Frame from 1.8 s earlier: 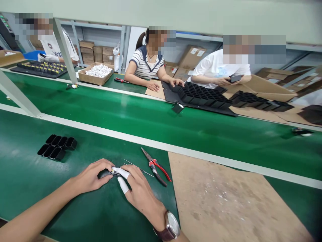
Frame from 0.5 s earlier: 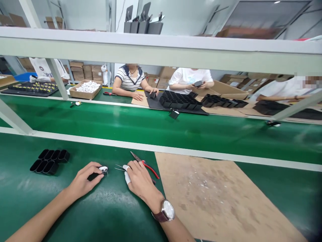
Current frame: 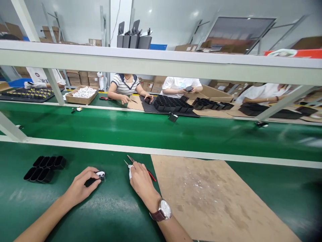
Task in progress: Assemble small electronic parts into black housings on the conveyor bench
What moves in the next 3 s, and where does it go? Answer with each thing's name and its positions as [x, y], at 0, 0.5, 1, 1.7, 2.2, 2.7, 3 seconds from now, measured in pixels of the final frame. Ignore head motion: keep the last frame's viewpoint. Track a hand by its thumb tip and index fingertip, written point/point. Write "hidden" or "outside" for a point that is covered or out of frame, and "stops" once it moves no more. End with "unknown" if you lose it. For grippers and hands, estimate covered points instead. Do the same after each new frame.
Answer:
black housing with white insert: [98, 177] [98, 177] [107, 146] [113, 135] stops
metal tweezers: [129, 166] [134, 171] stops
black plastic housing: [60, 162] [60, 162] [60, 162] [60, 162] [79, 166] [97, 170] [100, 168]
left hand: [98, 180]/[98, 179] [98, 180]/[98, 180] [102, 146]/[102, 145] [89, 159]/[91, 150] [79, 164]/[78, 167] [104, 177]/[99, 158] [101, 174]/[98, 156]
right hand: [136, 172]/[131, 173] [122, 177]/[119, 178] [110, 192]/[107, 189] [117, 190]/[106, 189] [112, 188]/[104, 188] [112, 188]/[104, 186] [113, 185]/[105, 185]

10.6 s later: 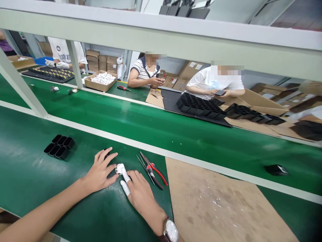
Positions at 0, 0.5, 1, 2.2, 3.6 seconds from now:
left hand: [117, 172]/[118, 166] [117, 173]/[117, 167] [117, 178]/[117, 168] [117, 176]/[119, 155] [117, 176]/[121, 156]
right hand: [127, 180]/[124, 178] [125, 175]/[125, 159] [125, 176]/[124, 163] [127, 179]/[128, 165] [126, 178]/[126, 163]

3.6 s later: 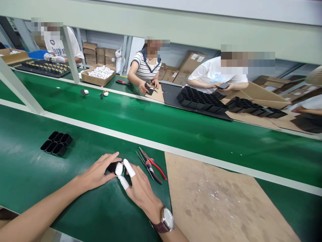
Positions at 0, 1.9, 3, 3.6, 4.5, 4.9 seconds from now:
black plastic housing: [113, 167] [108, 172] [112, 171] [110, 167] [111, 169] [111, 171]
left hand: [115, 172]/[119, 152] [115, 181]/[117, 155] [115, 178]/[120, 158] [114, 173]/[116, 152] [114, 174]/[117, 155] [114, 176]/[119, 158]
right hand: [124, 174]/[124, 159] [123, 178]/[120, 164] [121, 179]/[118, 169] [124, 179]/[122, 170] [124, 180]/[118, 171] [117, 181]/[114, 169]

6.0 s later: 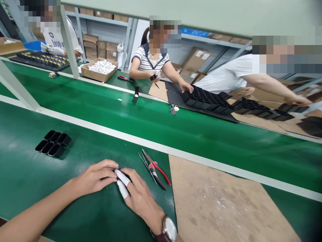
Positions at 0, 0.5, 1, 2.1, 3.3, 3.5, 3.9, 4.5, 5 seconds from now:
metal tweezers: [148, 167] [148, 167] [148, 167] [148, 167] [132, 164] [128, 172] [129, 174] [131, 173] [131, 172]
left hand: [113, 179]/[117, 178] [114, 179]/[116, 179] [115, 179]/[116, 181] [115, 179]/[116, 180] [117, 178]/[119, 169] [117, 177]/[118, 170] [117, 179]/[119, 170] [117, 178]/[119, 169] [113, 171]/[116, 166]
right hand: [124, 182]/[116, 169] [123, 182]/[115, 169] [123, 182]/[115, 169] [124, 181]/[117, 171] [142, 175]/[134, 168] [138, 179]/[130, 170] [137, 179]/[129, 174] [139, 178]/[131, 173] [140, 177]/[132, 176]

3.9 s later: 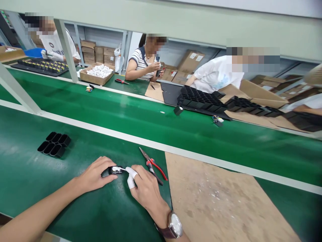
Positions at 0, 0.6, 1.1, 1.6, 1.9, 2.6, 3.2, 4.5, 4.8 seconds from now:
metal tweezers: [127, 171] [129, 170] [129, 168] [129, 169] [128, 169] [128, 171] [132, 165] [138, 170] [138, 170]
black plastic housing: [113, 171] [113, 170] [112, 167] [113, 168] [113, 170] [114, 169] [116, 171] [117, 173] [118, 175]
white-capped electronic module: [117, 170] [117, 169] [115, 166] [116, 167] [117, 168] [117, 168] [119, 170] [120, 173] [121, 175]
left hand: [115, 175]/[117, 167] [115, 174]/[117, 166] [111, 168]/[114, 163] [113, 170]/[116, 165] [114, 172]/[117, 166] [114, 172]/[117, 165] [114, 174]/[118, 167] [116, 177]/[119, 178] [114, 178]/[120, 177]
right hand: [134, 175]/[126, 170] [136, 173]/[128, 169] [137, 173]/[130, 171] [136, 175]/[129, 169] [137, 176]/[129, 172] [136, 177]/[130, 176] [136, 171]/[129, 165] [112, 200]/[118, 199] [101, 211]/[109, 207]

